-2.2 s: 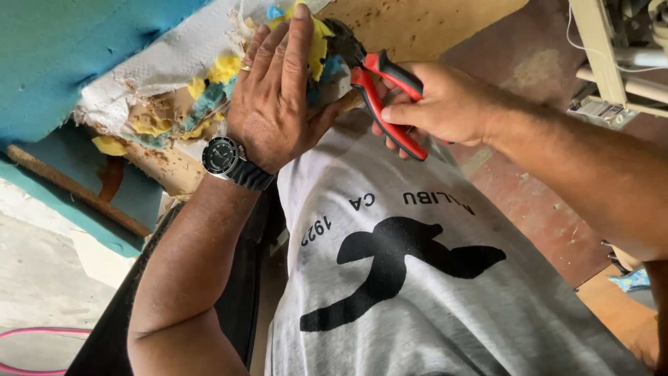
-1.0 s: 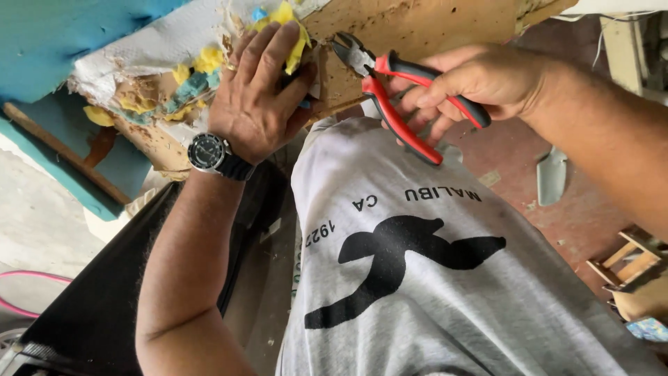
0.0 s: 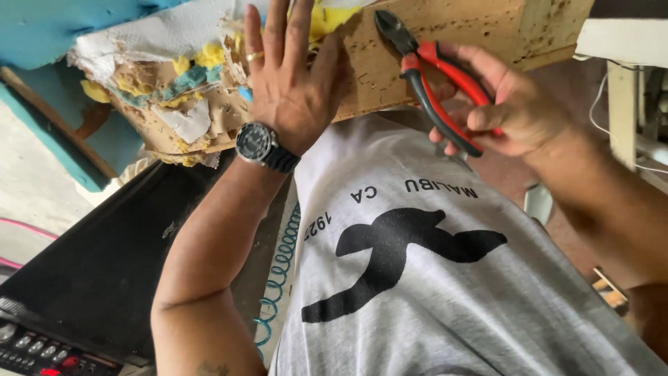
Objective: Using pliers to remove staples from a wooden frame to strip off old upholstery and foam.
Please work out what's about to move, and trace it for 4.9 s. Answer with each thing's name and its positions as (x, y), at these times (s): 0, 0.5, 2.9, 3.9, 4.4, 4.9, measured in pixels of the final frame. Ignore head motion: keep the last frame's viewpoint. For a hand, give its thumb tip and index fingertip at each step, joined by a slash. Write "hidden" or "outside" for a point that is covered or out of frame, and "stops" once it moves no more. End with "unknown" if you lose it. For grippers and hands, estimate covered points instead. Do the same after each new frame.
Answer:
red and black cutting pliers: (428, 75) (444, 96) (378, 103) hidden hidden (357, 85)
clump of torn yellow foam and upholstery: (318, 31) (313, 34) (276, 86) (286, 65) (291, 68) (292, 76)
left hand: (333, 57)/(341, 29) (314, 58)/(299, 48) (289, 77)/(277, 91) (286, 62)/(276, 78) (290, 67)/(279, 82) (291, 66)/(284, 80)
right hand: (477, 121)/(424, 52) (476, 127)/(427, 115) (399, 136)/(387, 136) unknown

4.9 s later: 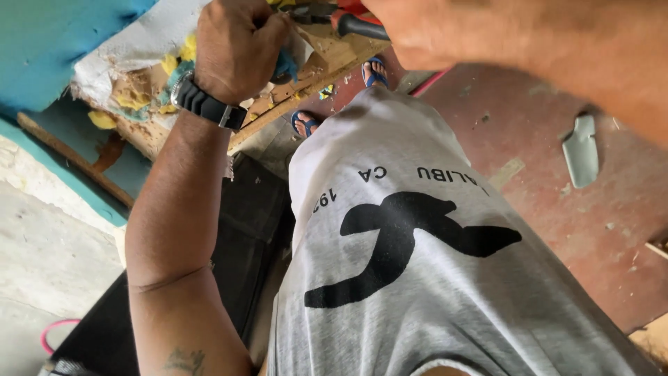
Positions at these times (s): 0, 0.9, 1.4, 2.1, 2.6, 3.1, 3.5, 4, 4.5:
red and black cutting pliers: (347, 20) (393, 7) (365, 21) (336, 35) (317, 72) (407, 62) (426, 4) outside outside
clump of torn yellow foam and upholstery: (280, 29) (266, 1) (273, 29) (273, 23) (268, 20) outside outside (261, 7) hidden
left hand: (275, 17)/(273, 37) (272, 14)/(250, 29) (261, 24)/(254, 44) (272, 22)/(263, 40) (272, 4)/(255, 28) outside outside (274, 11)/(260, 22) unknown
right hand: (417, 29)/(435, 24) (392, 69)/outside unknown

